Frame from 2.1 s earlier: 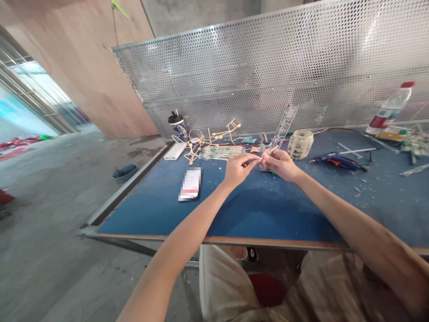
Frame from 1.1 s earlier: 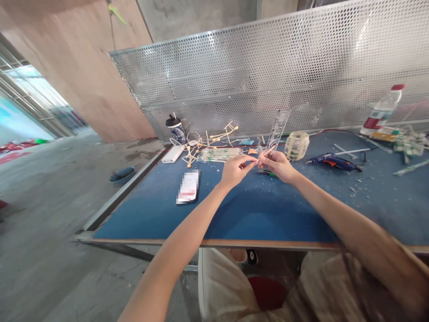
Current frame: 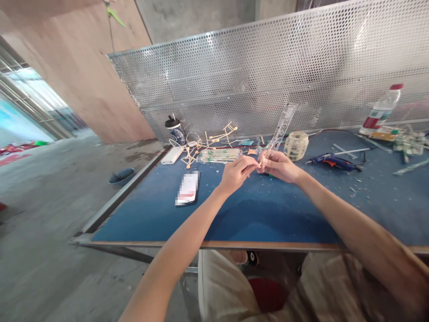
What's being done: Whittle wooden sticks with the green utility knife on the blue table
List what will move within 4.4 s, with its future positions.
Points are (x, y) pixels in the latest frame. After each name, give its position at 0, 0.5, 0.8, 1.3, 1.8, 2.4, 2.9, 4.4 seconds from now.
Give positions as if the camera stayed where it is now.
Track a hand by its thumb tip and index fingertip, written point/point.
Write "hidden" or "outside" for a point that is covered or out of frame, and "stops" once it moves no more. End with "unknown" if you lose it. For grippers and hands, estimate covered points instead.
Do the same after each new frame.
left hand: (255, 168)/(258, 166) (257, 168)/(258, 164) (257, 166)/(256, 163) (255, 166)/(256, 160) (255, 165)/(258, 160) (255, 165)/(255, 154) (255, 165)/(256, 164) (250, 162)/(252, 164)

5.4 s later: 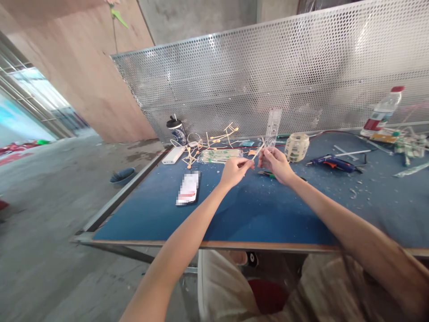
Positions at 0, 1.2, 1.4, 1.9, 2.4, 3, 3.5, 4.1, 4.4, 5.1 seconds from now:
clear plastic stencil ruler: (271, 136) (262, 161) (264, 172) (274, 181) (282, 182) stops
thin wooden stick: (258, 152) (253, 158) (258, 167) (260, 175) (267, 176) stops
left hand: (255, 161)/(255, 168) (247, 161)/(247, 163) (250, 168)/(250, 170) (253, 176)/(251, 179) (257, 176)/(258, 178) (252, 180)/(255, 176) (257, 183)/(260, 176) stops
right hand: (265, 151)/(262, 155) (262, 163)/(268, 169) (266, 161)/(266, 159) (265, 178)/(268, 178) (273, 180)/(276, 181) stops

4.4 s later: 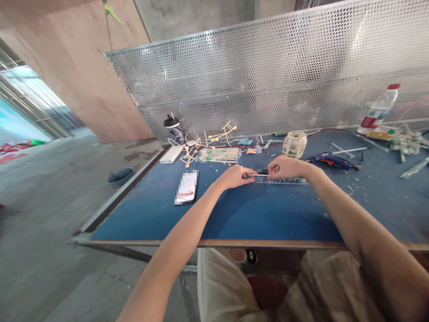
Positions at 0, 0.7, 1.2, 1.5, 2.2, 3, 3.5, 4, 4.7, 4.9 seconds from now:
clear plastic stencil ruler: (282, 181) (281, 180) (281, 180) (281, 180) (281, 180) (279, 180) (281, 178) (276, 142) (279, 176) (281, 178)
thin wooden stick: (263, 175) (264, 176) (263, 176) (264, 176) (263, 176) (265, 176) (263, 172) (292, 126) (292, 125) (265, 160)
left hand: (253, 181)/(258, 175) (253, 181)/(258, 175) (253, 181)/(258, 176) (254, 180)/(258, 176) (254, 180)/(258, 176) (255, 176)/(255, 176) (257, 175)/(257, 172) (252, 161)/(261, 178) (253, 171)/(251, 173) (254, 176)/(253, 178)
right hand: (270, 179)/(274, 180) (270, 179)/(273, 180) (270, 179)/(273, 180) (270, 179)/(273, 180) (269, 180)/(273, 180) (270, 179)/(273, 180) (268, 176)/(270, 177) (281, 138)/(278, 144) (290, 137)/(289, 141) (270, 161)/(272, 164)

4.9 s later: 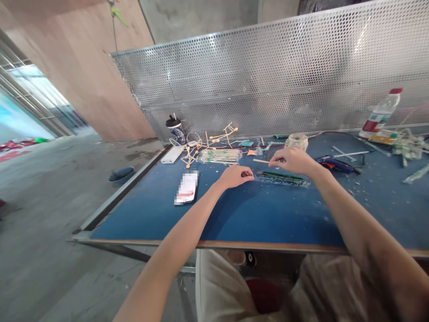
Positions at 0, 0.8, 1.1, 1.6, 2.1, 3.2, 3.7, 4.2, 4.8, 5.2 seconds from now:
thin wooden stick: (266, 162) (263, 176) (263, 175) (262, 175) (263, 175) stops
left hand: (255, 178)/(253, 179) (255, 180)/(253, 177) (253, 179)/(253, 177) (253, 179)/(254, 178) (253, 179)/(254, 177) (255, 174)/(254, 180) (254, 173)/(254, 180) (253, 178)/(255, 175) (253, 177)/(254, 175) (258, 172)/(261, 173)
right hand: (271, 163)/(272, 166) (268, 178)/(271, 180) stops

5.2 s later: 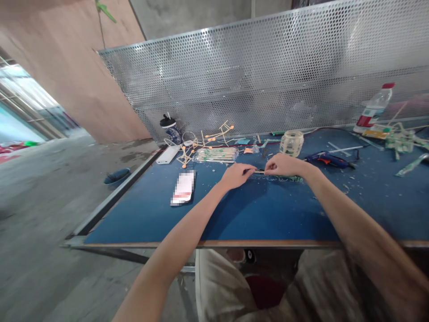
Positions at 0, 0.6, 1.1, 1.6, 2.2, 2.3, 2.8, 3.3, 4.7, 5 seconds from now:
clear plastic stencil ruler: (276, 177) (276, 177) (276, 177) (276, 178) (284, 208) (287, 210) (287, 210) (286, 213) stops
thin wooden stick: (262, 172) (263, 172) (263, 172) (263, 172) (265, 202) (268, 201) (267, 199) (266, 204) stops
left hand: (255, 170)/(257, 171) (256, 173)/(258, 173) (256, 172)/(257, 173) (255, 172)/(255, 176) (256, 207)/(257, 200) (256, 213)/(257, 202) (278, 260)/(273, 215) (274, 252)/(274, 225) (272, 249)/(268, 217) (273, 251)/(268, 217)

